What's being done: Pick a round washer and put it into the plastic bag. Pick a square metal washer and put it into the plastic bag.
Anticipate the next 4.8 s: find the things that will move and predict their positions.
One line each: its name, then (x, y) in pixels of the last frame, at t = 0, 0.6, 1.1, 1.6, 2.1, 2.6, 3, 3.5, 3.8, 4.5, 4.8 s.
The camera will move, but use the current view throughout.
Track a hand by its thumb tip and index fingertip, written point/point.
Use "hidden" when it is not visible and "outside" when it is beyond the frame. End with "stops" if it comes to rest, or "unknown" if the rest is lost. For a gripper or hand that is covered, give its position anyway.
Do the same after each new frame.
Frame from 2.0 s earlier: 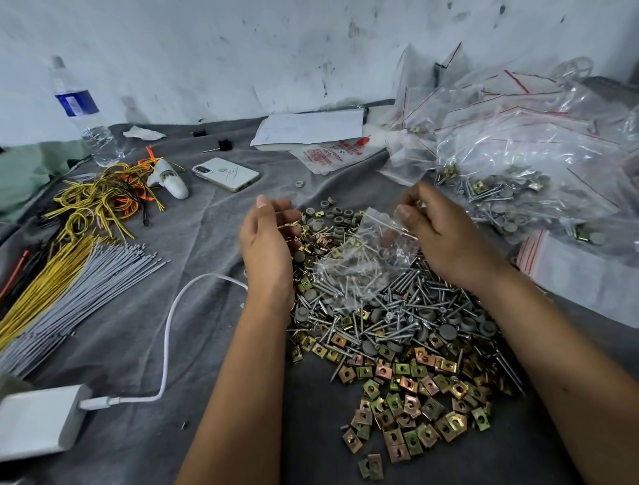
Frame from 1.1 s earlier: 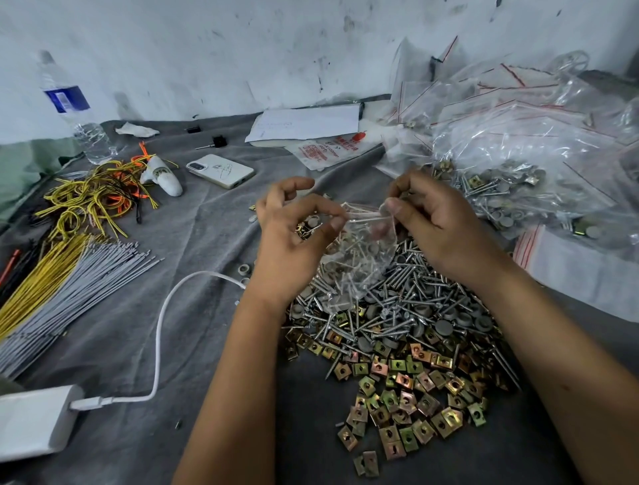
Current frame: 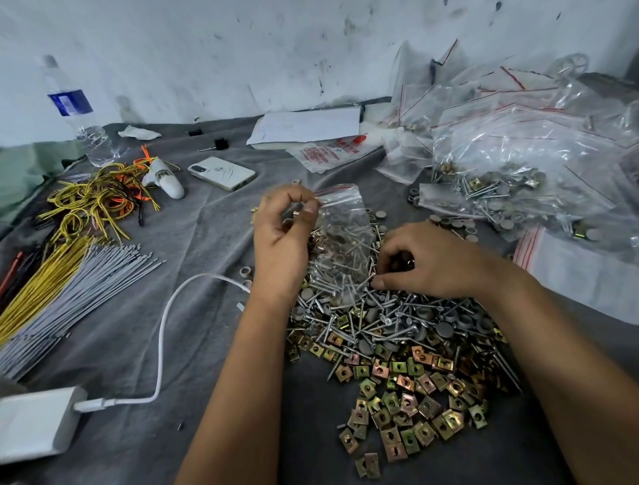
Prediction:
clear zip plastic bag: (339, 238) (369, 256) (368, 253) (343, 240) (339, 241) (349, 251) (347, 250) (246, 213) (331, 251) (238, 243) (236, 240)
left hand: (313, 202)/(318, 202) (359, 230)/(362, 231) (355, 224)/(359, 225) (315, 206)/(323, 207) (312, 205)/(322, 207) (326, 210)/(338, 217) (321, 208)/(333, 209) (196, 161)/(211, 160) (314, 194)/(322, 211) (194, 209)/(210, 208) (195, 209)/(209, 210)
right hand: (368, 283)/(381, 280) (394, 197)/(394, 202) (386, 219)/(380, 222) (386, 232)/(380, 221) (400, 211)/(403, 222) (417, 197)/(423, 225) (413, 234)/(411, 233) (408, 221)/(400, 212) (400, 227)/(395, 224) (321, 274)/(314, 259) (295, 289)/(296, 285)

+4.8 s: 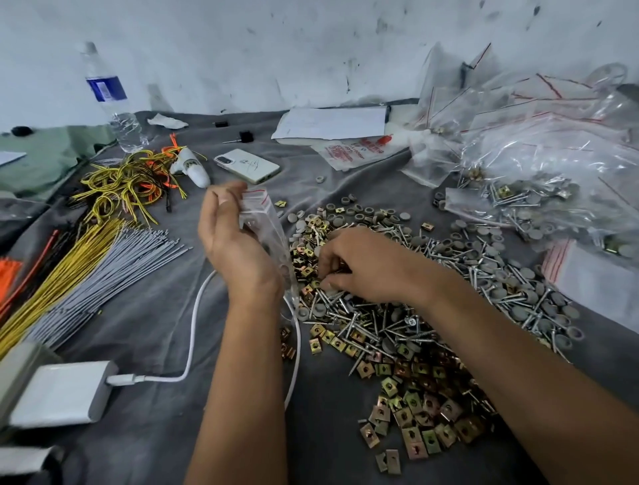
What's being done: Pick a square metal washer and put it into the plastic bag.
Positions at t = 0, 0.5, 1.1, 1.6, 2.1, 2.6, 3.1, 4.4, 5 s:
clear zip plastic bag: (268, 232) (266, 233) (268, 234) (355, 258) (377, 272) (372, 274) (321, 240) (348, 263) (350, 265)
left hand: (230, 199)/(245, 200) (227, 198)/(242, 196) (230, 198)/(243, 197) (337, 222)/(339, 247) (360, 236)/(356, 259) (352, 232)/(354, 254) (288, 204)/(306, 214) (333, 227)/(335, 244) (333, 221)/(337, 241)
right hand: (319, 284)/(320, 280) (302, 263)/(310, 254) (311, 282)/(308, 271) (407, 202)/(393, 190) (390, 224)/(373, 222) (366, 250)/(378, 248) (380, 230)/(371, 221) (372, 230)/(374, 222) (366, 228)/(368, 229)

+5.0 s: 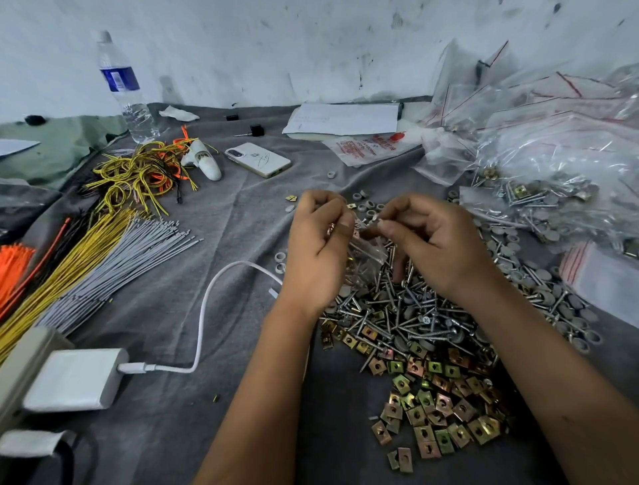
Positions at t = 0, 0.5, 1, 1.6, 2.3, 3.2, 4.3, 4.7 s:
clear zip plastic bag: (363, 260) (287, 225) (291, 224) (368, 264) (338, 240) (281, 227) (364, 260) (362, 261)
left hand: (348, 216)/(351, 236) (247, 199)/(263, 200) (254, 200)/(269, 201) (359, 228)/(358, 246) (316, 199)/(326, 212) (245, 200)/(262, 194) (350, 238)/(357, 231) (347, 242)/(351, 207)
right hand: (382, 223)/(383, 224) (344, 266)/(321, 249) (347, 277)/(354, 262) (386, 226)/(387, 215) (378, 234)/(374, 220) (357, 257)/(359, 254) (373, 230)/(373, 220) (371, 252)/(361, 237)

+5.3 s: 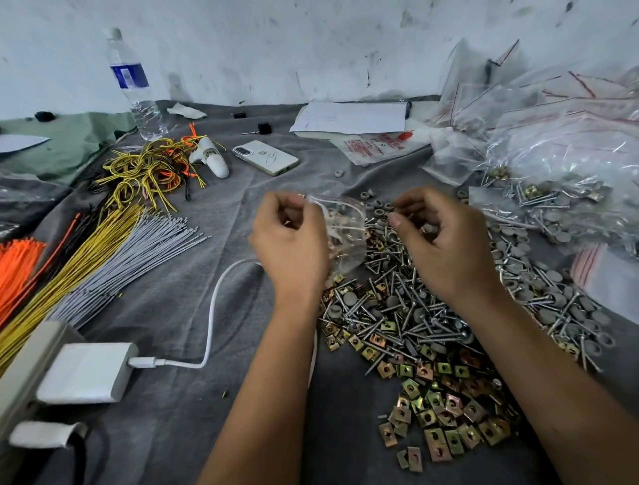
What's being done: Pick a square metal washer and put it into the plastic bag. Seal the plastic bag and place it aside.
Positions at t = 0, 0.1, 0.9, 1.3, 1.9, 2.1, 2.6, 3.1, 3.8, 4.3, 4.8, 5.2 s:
clear zip plastic bag: (341, 235) (326, 229) (366, 238) (380, 254) (405, 215) (433, 213) (434, 226) (407, 231) (405, 245) (409, 260) stops
left hand: (309, 209)/(310, 207) (288, 205)/(289, 205) (335, 208)/(337, 214) (358, 216)/(358, 223) (350, 192)/(367, 200) (400, 239)/(404, 242) (400, 242)/(409, 267) (372, 217)/(382, 230) (400, 215)/(389, 202) (402, 229)/(391, 227) (398, 235)/(394, 237) (396, 232)/(393, 230)
right hand: (393, 217)/(393, 205) (377, 242)/(372, 227) (403, 216)/(401, 212) (387, 231)/(390, 226) (454, 170)/(445, 173) (481, 156)/(470, 157) (450, 185)/(439, 197) (423, 206)/(415, 208) (416, 207)/(413, 201) (400, 223)/(399, 215) (400, 225)/(400, 222) (402, 225)/(401, 221)

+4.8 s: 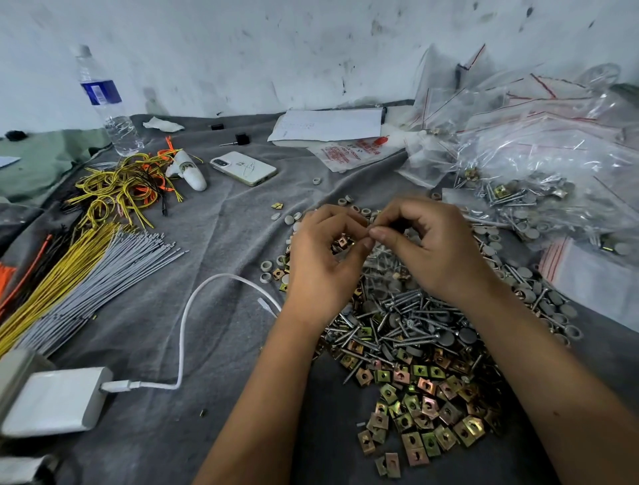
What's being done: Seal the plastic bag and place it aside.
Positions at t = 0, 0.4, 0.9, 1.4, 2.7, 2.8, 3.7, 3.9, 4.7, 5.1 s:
clear zip plastic bag: (382, 268) (381, 265) (386, 262) (386, 257) (388, 268) (387, 268) (590, 141) (619, 156) stops
clear zip plastic bag: hidden hidden hidden hidden hidden hidden (629, 292) (629, 292) outside outside
left hand: (370, 241)/(367, 243) (369, 238)/(366, 237) (368, 241)/(365, 240) (361, 237)/(357, 239) (370, 249)/(366, 249) (368, 248)/(364, 249) (540, 165)/(519, 153) (565, 218)/(572, 189) (615, 233)/(613, 242) (631, 190)/outside
right hand: (371, 232)/(371, 229) (373, 232)/(372, 228) (378, 227)/(379, 220) (378, 228)/(381, 220) (373, 242)/(374, 235) (373, 241)/(374, 232) (594, 122)/(619, 119) (598, 187)/(614, 185) outside outside

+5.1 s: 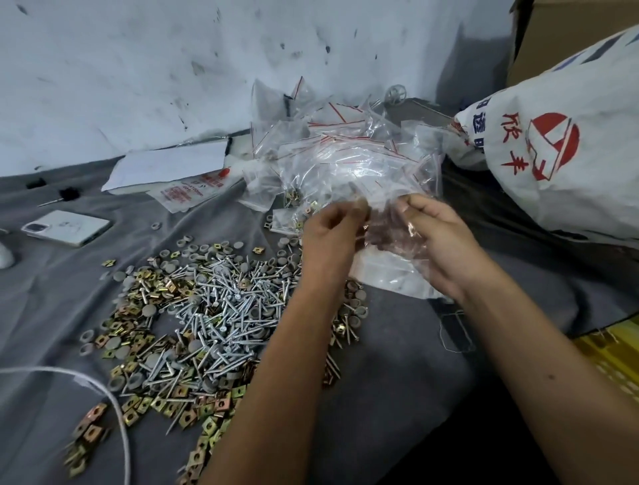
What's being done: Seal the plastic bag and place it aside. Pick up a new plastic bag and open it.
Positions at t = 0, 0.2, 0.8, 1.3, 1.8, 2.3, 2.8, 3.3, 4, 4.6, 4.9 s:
clear zip plastic bag: (387, 220) (318, 258) (159, 288) (184, 275) (186, 274) (178, 274) (193, 280) (151, 258) (100, 255) (150, 285) (172, 279)
left hand: (356, 200)/(370, 216) (288, 226)/(293, 243) (130, 256)/(100, 258) (183, 277)/(195, 289) (191, 282)/(190, 298) (186, 291)/(178, 306) (181, 291)/(172, 305) (187, 280)/(177, 300) (97, 280)/(103, 272) (174, 298)/(187, 291) (179, 285)/(181, 288)
right hand: (395, 203)/(386, 209) (363, 178)/(320, 231) (167, 271)/(183, 277) (173, 297)/(200, 294) (199, 278)/(200, 280) (201, 281)/(207, 284) (210, 263)/(217, 265) (200, 272)/(203, 264) (217, 327)/(229, 307) (203, 283)/(193, 275) (200, 290)/(194, 281)

